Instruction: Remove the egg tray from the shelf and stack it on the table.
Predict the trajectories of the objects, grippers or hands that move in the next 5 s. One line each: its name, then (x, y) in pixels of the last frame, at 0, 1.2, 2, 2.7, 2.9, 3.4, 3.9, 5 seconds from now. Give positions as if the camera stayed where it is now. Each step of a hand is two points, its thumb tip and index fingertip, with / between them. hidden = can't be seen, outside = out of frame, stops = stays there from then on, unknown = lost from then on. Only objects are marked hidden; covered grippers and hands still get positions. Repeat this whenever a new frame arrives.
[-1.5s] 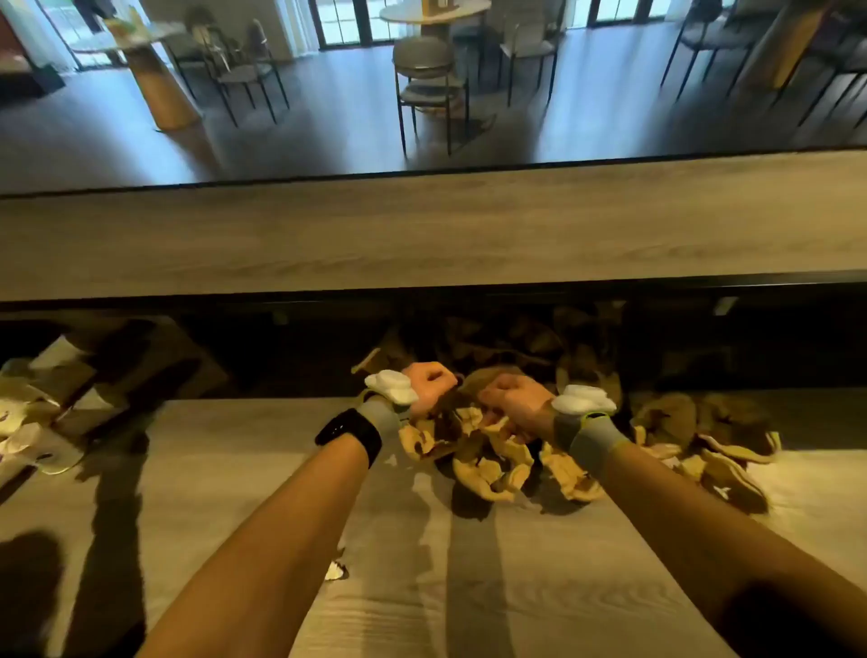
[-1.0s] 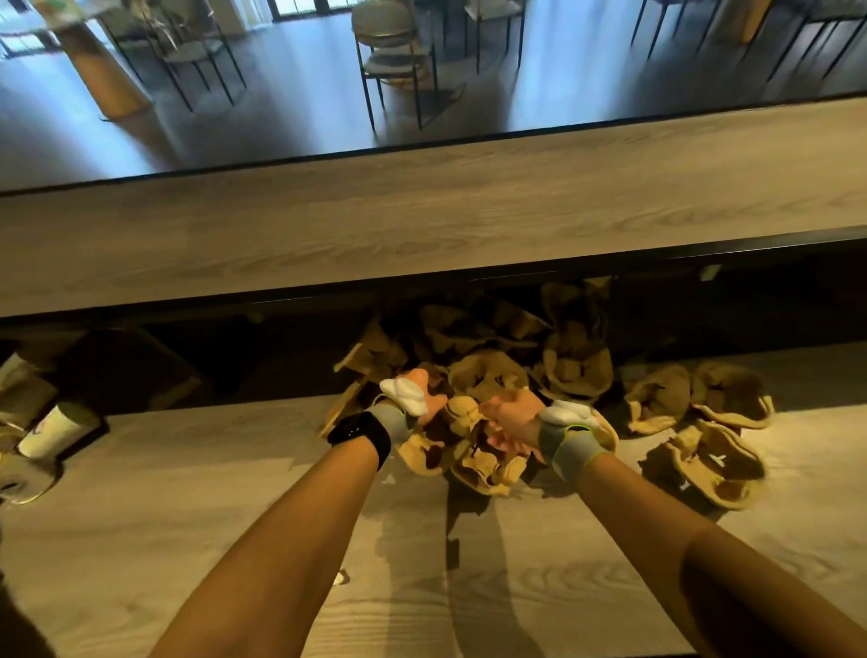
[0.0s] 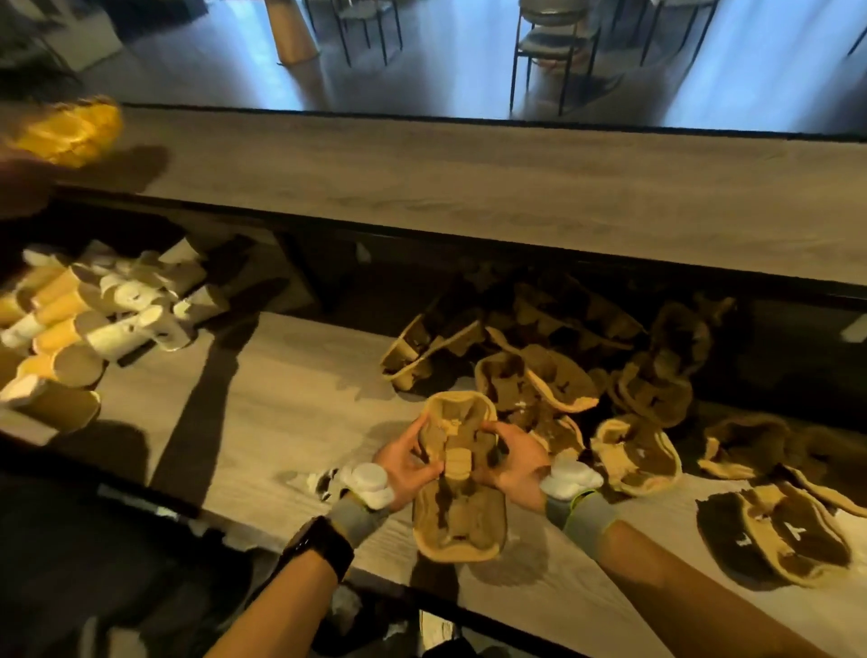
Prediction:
two-cup pulp tray: (458, 475) (458, 540) (458, 540) hidden hidden hidden hidden hidden
two-cup pulp tray: (542, 372) (547, 371) (502, 445) (454, 520) (457, 521) (457, 521) (457, 521) hidden
two-cup pulp tray: (440, 355) (440, 355) (440, 355) (440, 355) (440, 355) (401, 357) (412, 369) (457, 525)
left hand: (444, 463)/(426, 410) (529, 376)/(506, 347) (482, 465)/(458, 402) (429, 527)/(425, 466) (408, 421)/(398, 390) (392, 333)/(388, 324) (395, 331)/(385, 317) (442, 536)/(432, 480)
right hand: (467, 469)/(474, 421) (566, 369)/(569, 360) (508, 459)/(504, 399) (459, 526)/(468, 465) (442, 440)/(464, 408) (400, 321)/(416, 302) (397, 330)/(412, 300) (474, 539)/(475, 484)

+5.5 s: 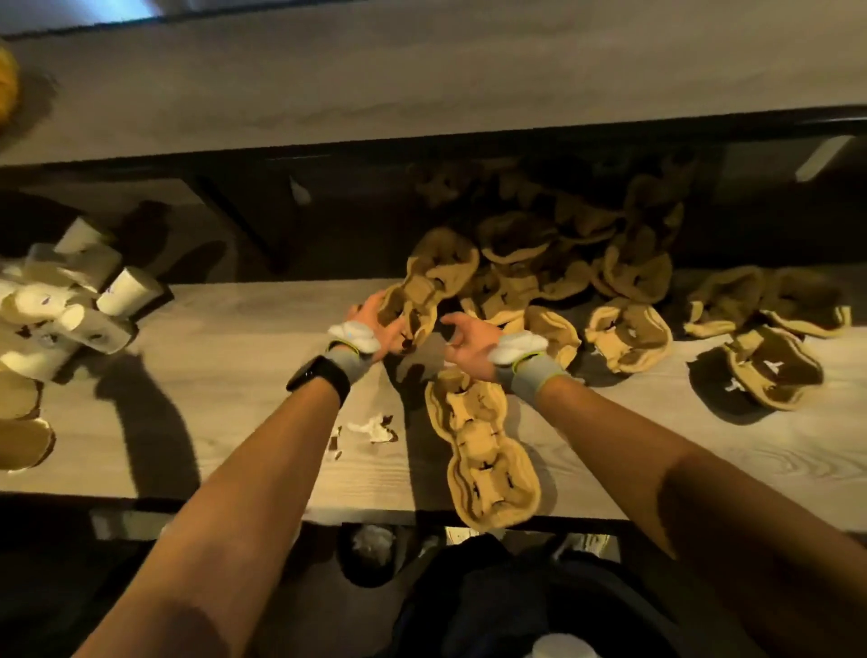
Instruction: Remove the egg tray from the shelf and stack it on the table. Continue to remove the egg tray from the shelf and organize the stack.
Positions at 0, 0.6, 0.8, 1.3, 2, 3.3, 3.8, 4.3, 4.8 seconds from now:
two-cup pulp tray: (425, 288) (431, 293) (437, 310) (484, 437) (476, 427) stops
single-cup pulp tray: (774, 366) (774, 366) (774, 366) (774, 366) (774, 366) (808, 330) (789, 317) (764, 383) (665, 412)
single-cup pulp tray: (806, 301) (806, 301) (806, 301) (806, 301) (806, 301) (806, 301) (793, 322) (771, 388) (673, 419)
left hand: (403, 317)/(381, 291) (411, 305)/(395, 266) (421, 333)/(403, 286) (474, 471)/(439, 397) (541, 391)/(524, 349) (825, 321)/(801, 286) (783, 311)/(798, 325) (765, 377)/(763, 395) (660, 424)/(638, 417)
right hand: (433, 347)/(443, 319) (425, 313)/(450, 266) (444, 346)/(457, 274) (505, 462)/(476, 398) (570, 384)/(560, 345) outside (859, 311)/(843, 306) (835, 367)/(804, 340) (730, 390)/(694, 371)

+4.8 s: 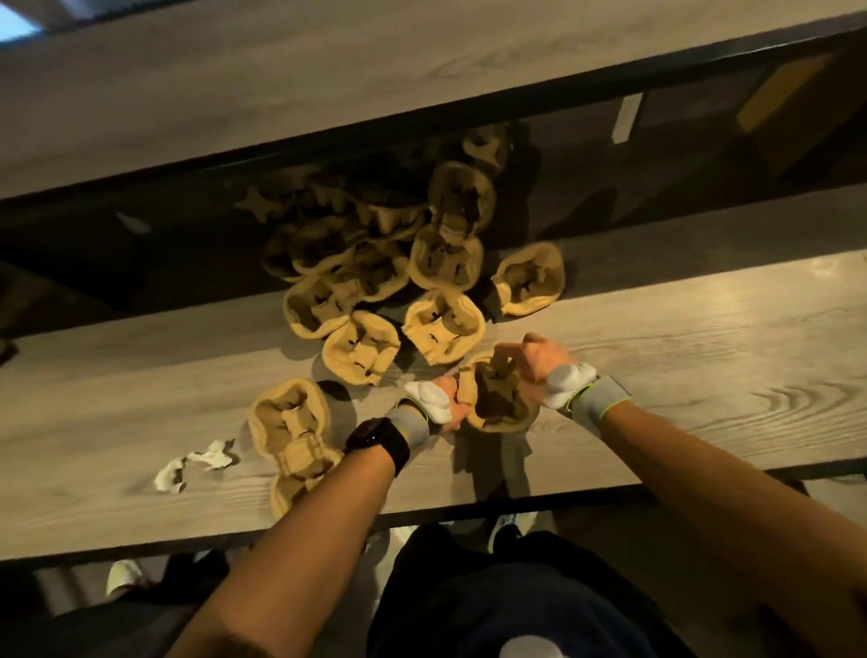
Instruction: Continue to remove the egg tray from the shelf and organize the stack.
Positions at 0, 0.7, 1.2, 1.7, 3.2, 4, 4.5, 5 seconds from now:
single-cup pulp tray: (528, 279) (522, 261) (523, 263) (504, 348) (497, 390) (495, 392) hidden hidden
single-cup pulp tray: (443, 326) (443, 326) (443, 326) (443, 326) (443, 326) (438, 315) (497, 386) (489, 391)
left hand: (468, 409)/(458, 404) (518, 308)/(500, 275) (515, 291)/(484, 272) (489, 370)/(464, 313) (472, 406)/(464, 354) (437, 348)/(398, 306) (481, 409)/(465, 349) (449, 391)/(434, 342)
right hand: (519, 367)/(496, 353) (548, 292)/(547, 281) (538, 285)/(553, 257) (517, 386)/(539, 315) (506, 418)/(531, 356) (446, 339)/(456, 276) (494, 419)/(531, 346) (478, 409)/(503, 352)

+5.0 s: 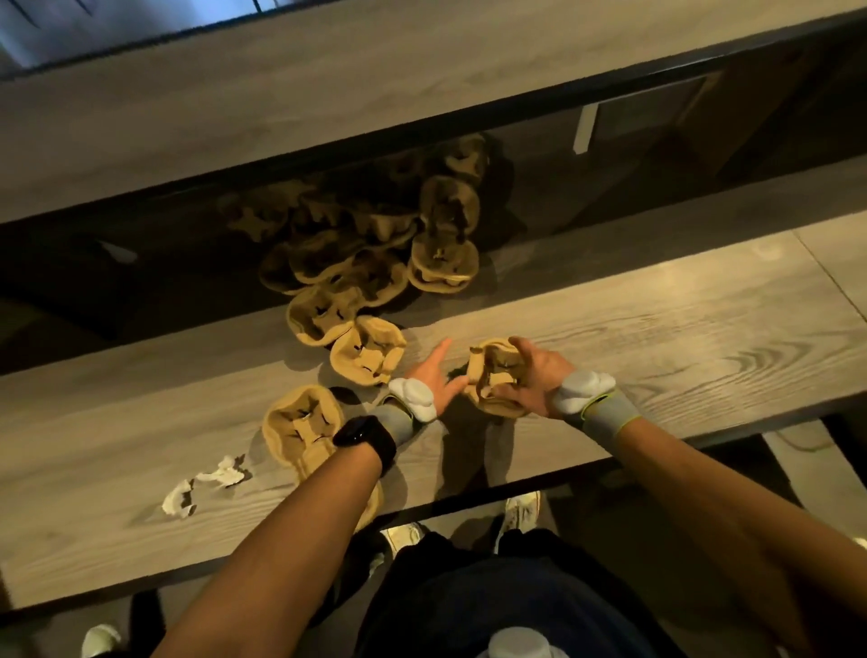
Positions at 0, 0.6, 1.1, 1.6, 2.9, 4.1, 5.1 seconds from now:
single-cup pulp tray: (368, 350) (358, 355) (441, 338) (504, 380) (498, 374) stops
two-cup pulp tray: (446, 233) (446, 233) (446, 233) (446, 233) (455, 238) (318, 404) (282, 475)
left hand: (464, 377)/(443, 334) (378, 379)/(336, 360) (436, 363)/(408, 327) (501, 407)/(482, 344) (438, 268)/(419, 278) (357, 444)/(302, 378) (338, 522)/(284, 449)
right hand: (494, 389)/(509, 337) (357, 364)/(361, 321) (438, 362)/(448, 310) (497, 409)/(539, 345) (454, 277)/(477, 274) (356, 464)/(338, 364) (349, 529)/(316, 428)

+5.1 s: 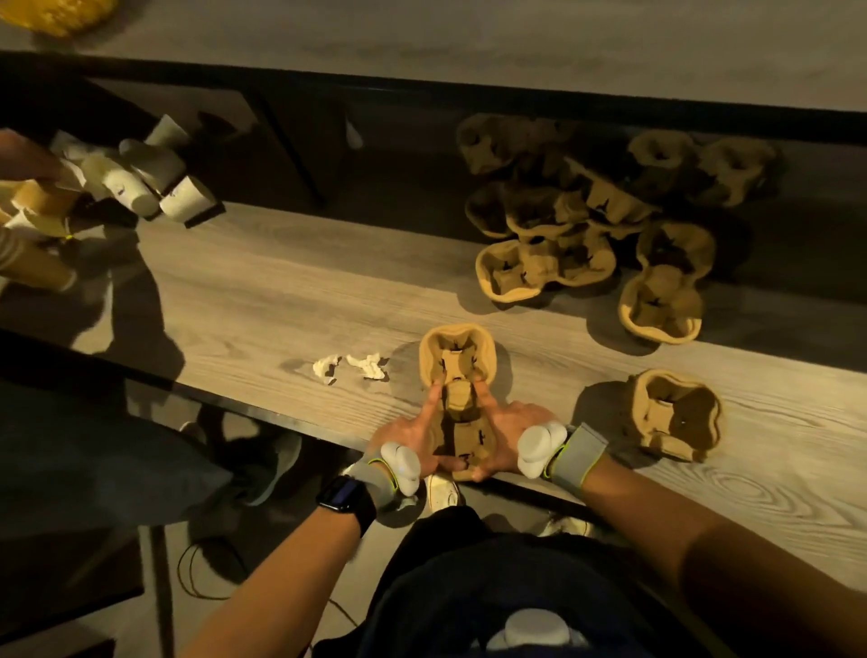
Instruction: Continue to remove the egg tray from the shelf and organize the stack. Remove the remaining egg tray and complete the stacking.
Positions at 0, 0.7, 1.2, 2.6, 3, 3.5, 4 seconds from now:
two-cup pulp tray: (459, 399) (539, 374) (539, 374) hidden hidden hidden hidden
two-cup pulp tray: (667, 282) (681, 277) (686, 293) (466, 393) (476, 389) stops
two-cup pulp tray: (545, 263) (545, 263) (545, 263) (545, 263) (545, 263) (545, 261) (583, 292)
left hand: (459, 461)/(439, 373) (653, 319)/(636, 277) (666, 324)/(644, 258) (454, 439)/(442, 360) (471, 354)/(457, 303) (517, 259)/(500, 253) (562, 284)/(554, 257)
right hand: (470, 473)/(472, 370) (678, 311)/(699, 294) (690, 326)/(706, 275) (472, 436)/(484, 359) (511, 345)/(545, 302) (522, 288)/(550, 272) (562, 293)/(622, 281)

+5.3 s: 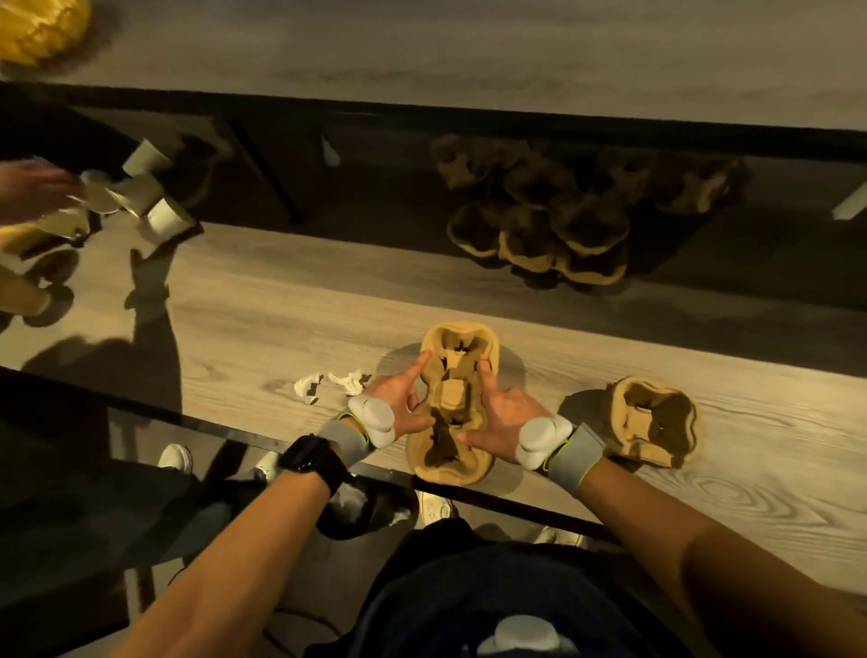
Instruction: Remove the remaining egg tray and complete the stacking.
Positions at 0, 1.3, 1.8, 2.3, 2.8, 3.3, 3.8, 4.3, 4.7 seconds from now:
two-cup pulp tray: (454, 402) (450, 427) (450, 427) (450, 427) hidden hidden hidden hidden hidden
two-cup pulp tray: (566, 204) (602, 231) (568, 246) (507, 341) (461, 387) (456, 400) stops
right hand: (460, 432)/(481, 349) (599, 232)/(606, 262) (590, 244)/(608, 208) (515, 358)/(530, 304) (468, 417)/(485, 351) (472, 422)/(479, 365) (467, 405)/(473, 357) (535, 297)/(549, 276) (547, 300)/(568, 284)

